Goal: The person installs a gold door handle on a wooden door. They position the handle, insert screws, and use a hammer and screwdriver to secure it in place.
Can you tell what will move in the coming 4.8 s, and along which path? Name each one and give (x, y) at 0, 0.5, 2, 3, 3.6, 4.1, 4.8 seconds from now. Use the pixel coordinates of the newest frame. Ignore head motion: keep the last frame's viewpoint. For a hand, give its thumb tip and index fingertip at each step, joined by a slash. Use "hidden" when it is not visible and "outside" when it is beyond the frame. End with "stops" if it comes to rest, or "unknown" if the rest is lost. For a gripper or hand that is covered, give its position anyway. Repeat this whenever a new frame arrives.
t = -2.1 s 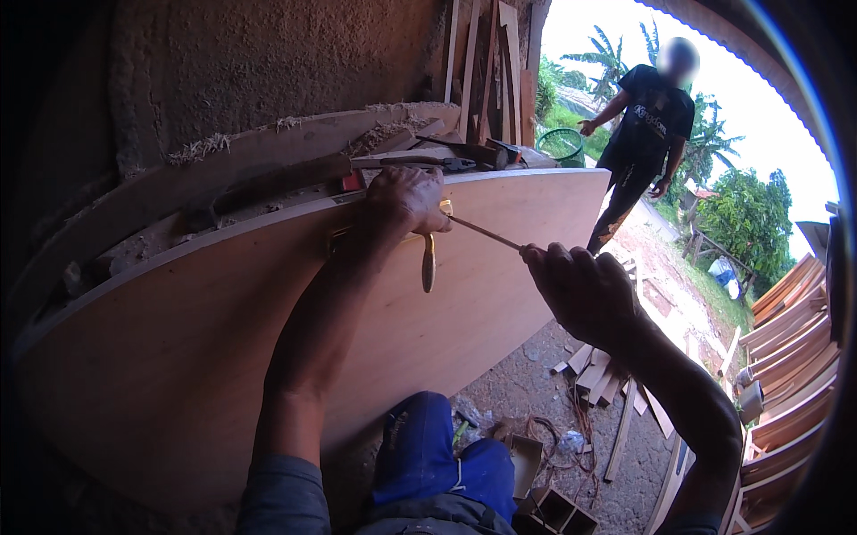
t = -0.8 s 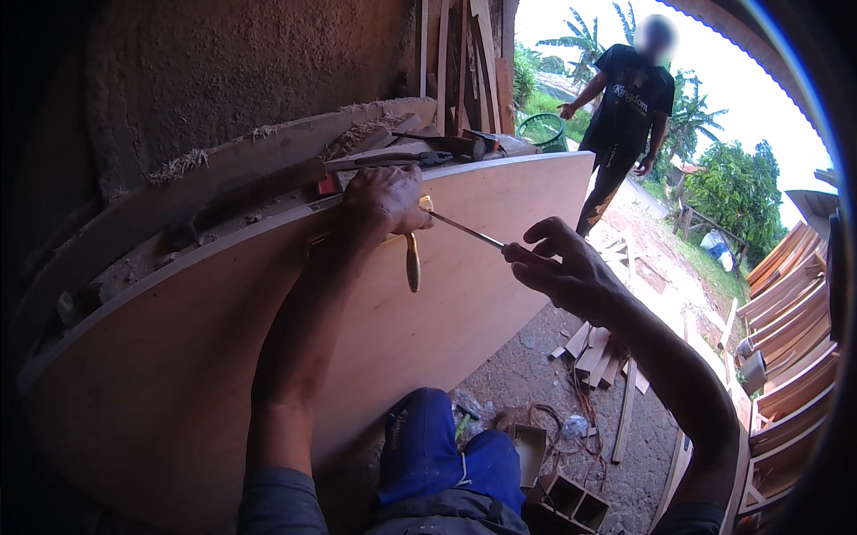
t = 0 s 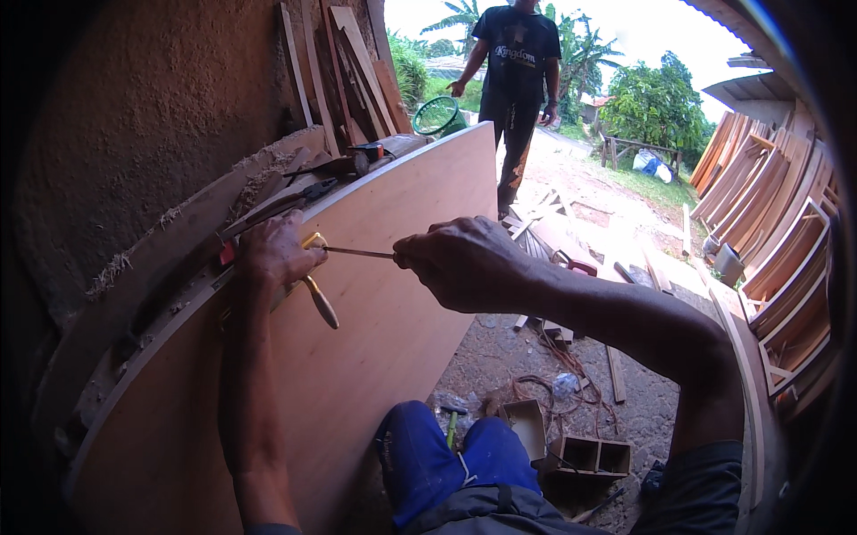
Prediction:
right hand: (413, 274)/(408, 253) (413, 273)/(405, 252) (404, 259)/(406, 265) (408, 265)/(407, 269) (396, 273)/(397, 253) (394, 265)/(404, 259) (419, 284)/(403, 260)

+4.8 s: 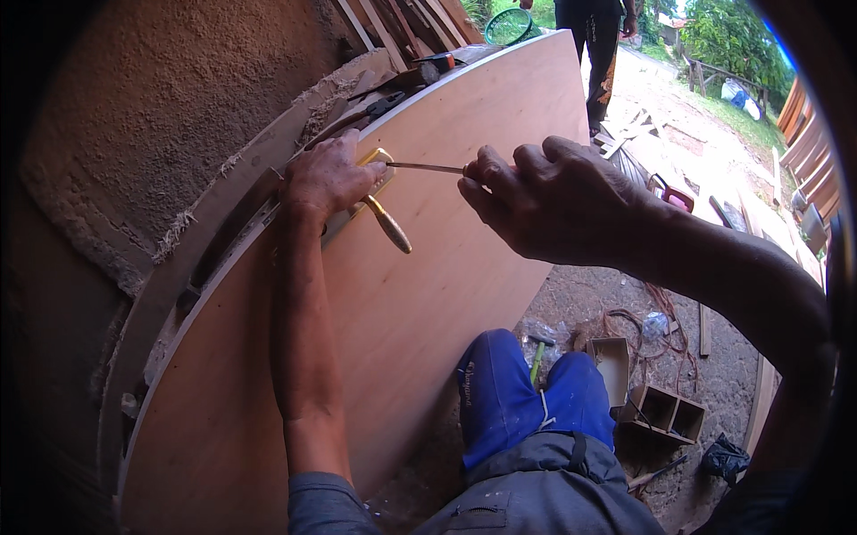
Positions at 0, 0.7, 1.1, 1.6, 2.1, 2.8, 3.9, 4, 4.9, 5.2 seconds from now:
red-handled screwdriver: (459, 171) (451, 183) (512, 231) (537, 320) (556, 349) (551, 342) (552, 348) (557, 347) (616, 354) (602, 371)
left hand: (376, 167)/(352, 141) (374, 169)/(347, 141) (321, 210)/(281, 152) (311, 271)/(272, 199) (302, 268)/(273, 201) (291, 263)/(270, 209) (283, 269)/(263, 222) (288, 262)/(271, 217) (230, 265)/(224, 224) (225, 265)/(220, 223)
right hand: (507, 198)/(486, 170) (487, 202)/(481, 190) (530, 259)/(525, 237) (542, 332)/(542, 324) (554, 347)/(555, 345) (554, 345)/(555, 342) (552, 348)/(552, 348) (555, 349)/(554, 349) (609, 354)/(621, 347) (595, 377)/(599, 376)

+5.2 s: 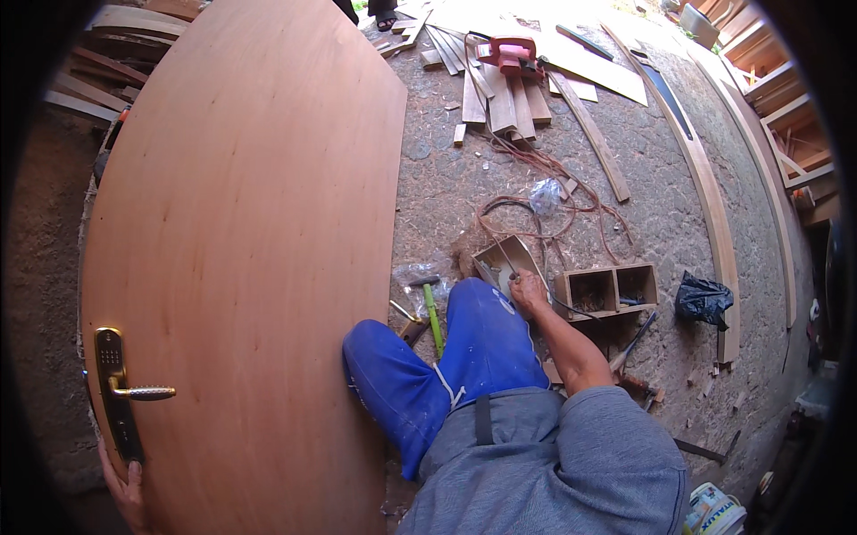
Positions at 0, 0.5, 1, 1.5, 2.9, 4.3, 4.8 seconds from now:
red-handled screwdriver: (513, 272) (496, 265) (512, 289) (512, 288) (502, 282) (507, 280) (492, 275)
left hand: (129, 461)/(103, 430) (131, 455)/(103, 426) (132, 461)/(101, 430) (128, 456)/(97, 426) (147, 464)/(114, 428) (148, 454)/(117, 427) (152, 452)/(114, 424)
right hand: (508, 283)/(513, 278) (500, 279)/(508, 275) (514, 301)/(514, 295) (501, 313)/(516, 300) (505, 292)/(509, 294) (513, 298)/(518, 296) (491, 282)/(491, 277)

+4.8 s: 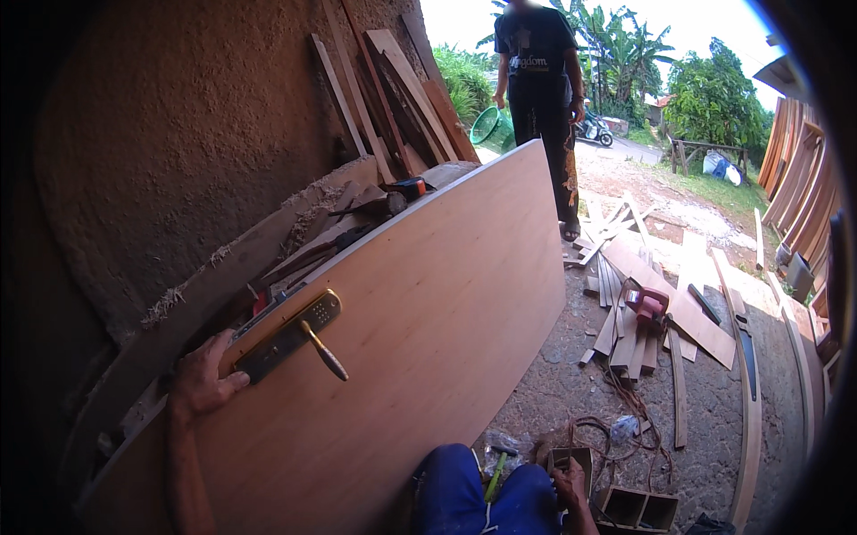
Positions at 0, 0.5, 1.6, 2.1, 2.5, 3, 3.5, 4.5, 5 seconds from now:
red-handled screwdriver: (557, 467) (481, 424) (317, 350) (304, 350) (299, 345) (295, 339) (290, 339) (284, 342) (279, 347)
left hand: (242, 380)/(228, 330) (249, 380)/(232, 325) (266, 387)/(239, 328) (265, 388)/(238, 330) (266, 384)/(240, 329) (266, 383)/(240, 330) (264, 384)/(243, 333) (257, 379)/(239, 329) (253, 378)/(237, 330)
right hand: (554, 472)/(555, 468) (449, 444)/(442, 435) (282, 388)/(282, 377) (271, 385)/(276, 373) (271, 383)/(275, 372) (271, 377)/(275, 368) (267, 378)/(272, 371) (263, 374)/(262, 369) (261, 373)/(263, 373)

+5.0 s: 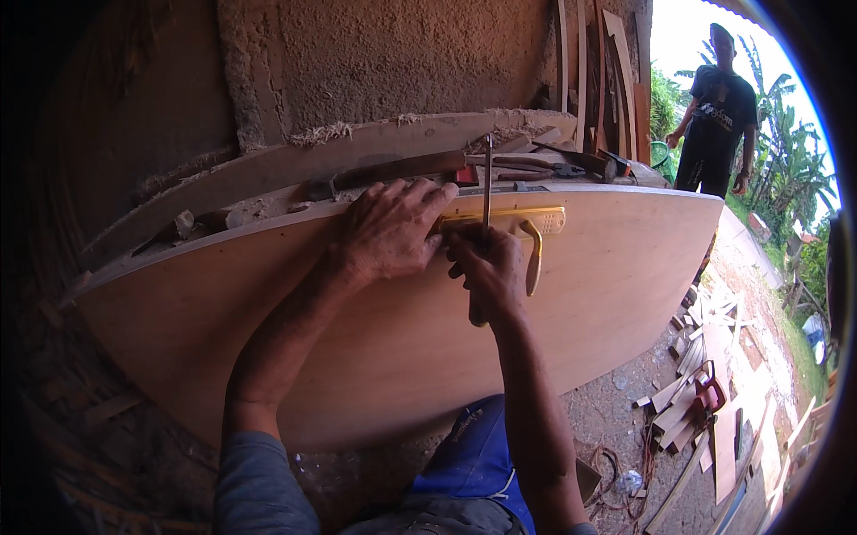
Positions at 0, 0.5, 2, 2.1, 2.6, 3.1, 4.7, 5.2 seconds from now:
red-handled screwdriver: (486, 225) (532, 244) hidden hidden hidden hidden hidden hidden
green-handled hammer: hidden hidden (527, 439) (532, 435) (603, 368) (496, 295) (439, 463) (507, 433)
right hand: (453, 237)/(449, 239) (500, 244)/(488, 242) (508, 439)/(513, 440) (517, 437)/(525, 438) (559, 388)/(598, 369) (485, 316)/(488, 273) (453, 490)/(452, 477) (512, 458)/(509, 449)

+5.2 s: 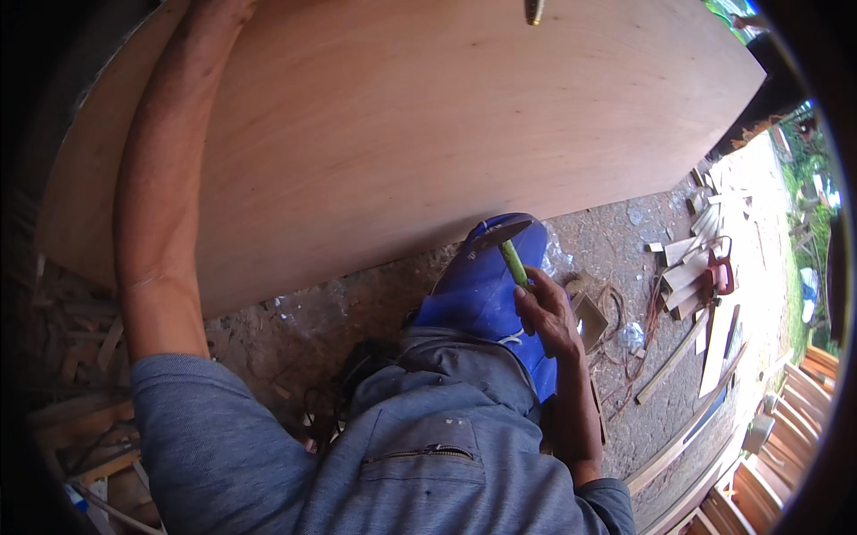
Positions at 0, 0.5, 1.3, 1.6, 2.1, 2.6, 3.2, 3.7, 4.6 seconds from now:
red-handled screwdriver: hidden hidden (497, 250) (503, 252) (521, 255) (546, 287) (512, 315) (487, 311) (478, 309)
green-handled hammer: (513, 261) (551, 255) (542, 267) stops
left hand: outside outside (362, 3)/outside (368, 1)/outside (375, 193)/(369, 168) (357, 328)/(378, 341) (412, 286)/(418, 302) (405, 282)/(410, 300) (448, 317)/(431, 310)
right hand: (516, 291)/(512, 277) (532, 254)/(533, 254) (475, 266)/(481, 263) (497, 256)/(503, 257) (520, 260)/(519, 262) (544, 309)/(542, 306) (518, 364)/(513, 349) (488, 362)/(492, 341) (485, 357)/(487, 345)

